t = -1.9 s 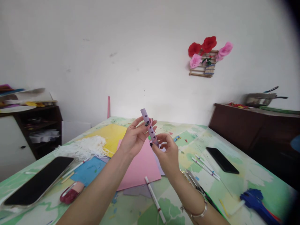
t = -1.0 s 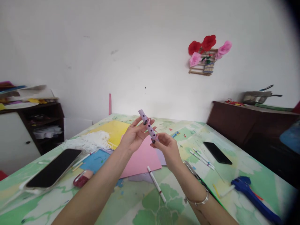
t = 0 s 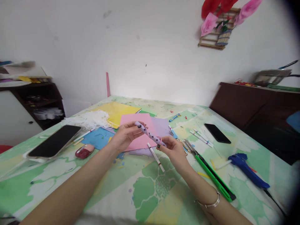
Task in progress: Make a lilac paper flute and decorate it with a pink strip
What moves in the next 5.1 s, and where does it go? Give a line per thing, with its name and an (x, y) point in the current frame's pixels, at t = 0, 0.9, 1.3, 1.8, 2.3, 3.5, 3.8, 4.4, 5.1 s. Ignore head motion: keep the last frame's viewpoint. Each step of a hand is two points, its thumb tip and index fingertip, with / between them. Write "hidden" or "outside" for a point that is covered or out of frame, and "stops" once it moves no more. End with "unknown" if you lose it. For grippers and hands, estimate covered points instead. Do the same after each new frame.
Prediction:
lilac paper flute: (150, 134) (153, 137) (159, 145) (162, 153) (162, 151) (159, 153) stops
left hand: (142, 126)/(144, 124) (145, 134)/(147, 129) (153, 151)/(158, 146) (148, 170)/(162, 169) (148, 164)/(159, 165) (150, 164)/(158, 164) stops
right hand: (157, 146)/(159, 142) (161, 147)/(161, 141) (167, 146)/(165, 142) (174, 153)/(168, 143) (176, 149)/(171, 143) (160, 159)/(158, 160) (159, 160)/(158, 161) (159, 160)/(157, 162) (159, 159)/(154, 158)

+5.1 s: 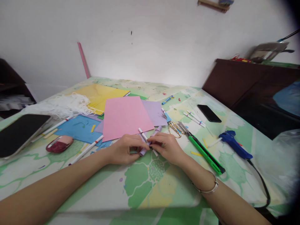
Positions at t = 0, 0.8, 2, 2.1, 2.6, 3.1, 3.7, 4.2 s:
blue hot glue gun: (232, 141) (232, 141) (232, 141) (232, 141) hidden hidden (157, 190) (153, 187)
left hand: (141, 152)/(149, 152) (149, 150)/(150, 141) (151, 150)/(149, 141) stops
right hand: (151, 144)/(146, 143) (152, 145)/(146, 146) (238, 151)/(247, 159) (235, 149)/(244, 156) unknown

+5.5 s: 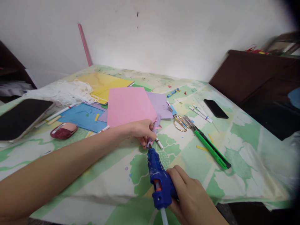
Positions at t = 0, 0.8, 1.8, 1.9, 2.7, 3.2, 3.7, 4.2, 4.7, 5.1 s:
blue hot glue gun: (159, 179) (161, 175) (161, 178) (161, 178) (161, 178) (161, 177) (165, 185) (239, 149) (230, 145) (229, 145)
right hand: (163, 191)/(163, 180) (166, 188)/(164, 179) (166, 191)/(165, 183) (166, 192)/(166, 183) (165, 191)/(165, 183) (165, 191)/(165, 183) (171, 195)/(167, 185) (237, 163)/(238, 158) (233, 149)/(228, 144) (167, 141)/(163, 139)

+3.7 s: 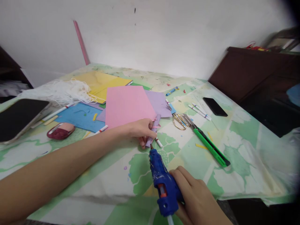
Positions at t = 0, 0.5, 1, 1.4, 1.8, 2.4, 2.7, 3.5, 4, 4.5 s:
blue hot glue gun: (164, 184) (239, 147) (229, 143) stops
right hand: (171, 194)/(167, 184) (236, 161)/(238, 156) (232, 147)/(228, 142) (166, 140)/(162, 138) (162, 137)/(157, 135) (159, 139)/(156, 136) (153, 146)/(153, 133) (150, 148)/(151, 132) (150, 148)/(151, 132) (155, 146)/(154, 137)

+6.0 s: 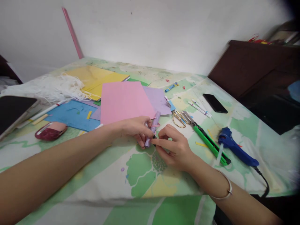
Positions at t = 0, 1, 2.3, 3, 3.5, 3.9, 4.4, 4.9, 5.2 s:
lilac paper flute: (153, 129) (153, 128) (153, 129) (151, 123) (150, 109) (159, 97) (144, 93) (147, 90) (152, 92)
left hand: (155, 139)/(154, 129) (157, 139)/(154, 130) (157, 139)/(154, 130) (155, 134)/(148, 125) (138, 117)/(140, 115) (140, 105)/(138, 99) (150, 111)/(152, 117) (148, 114)/(154, 113) (149, 111)/(152, 112)
right hand: (158, 143)/(151, 146) (159, 143)/(151, 145) (157, 116)/(158, 116) (160, 107)/(165, 105) (161, 105)/(164, 99) (169, 104)/(170, 97) (153, 126)/(143, 122) (153, 124)/(144, 124) (158, 119)/(149, 114)

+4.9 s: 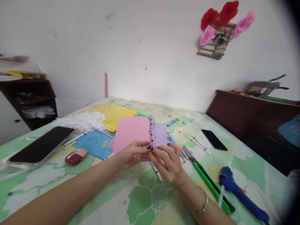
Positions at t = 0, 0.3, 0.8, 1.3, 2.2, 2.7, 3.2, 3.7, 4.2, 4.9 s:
lilac paper flute: (152, 131) (156, 133) (150, 138) (148, 139) (146, 133) (150, 131) (150, 131) (146, 136) (143, 137) (140, 138)
left hand: (152, 149)/(156, 148) (152, 146)/(155, 148) (153, 145)/(156, 147) (154, 145)/(153, 150) (152, 144)/(153, 149) (153, 147)/(154, 150) (152, 146)/(155, 150) (153, 145)/(155, 150) (153, 144)/(154, 150) (151, 140)/(152, 145)
right hand: (155, 157)/(149, 156) (159, 153)/(153, 149) (158, 150)/(156, 144) (156, 150)/(156, 146) (155, 152)/(152, 146) (155, 154)/(152, 151) (155, 152)/(153, 150) (157, 150)/(153, 147) (156, 150)/(151, 145) (159, 150)/(152, 146)

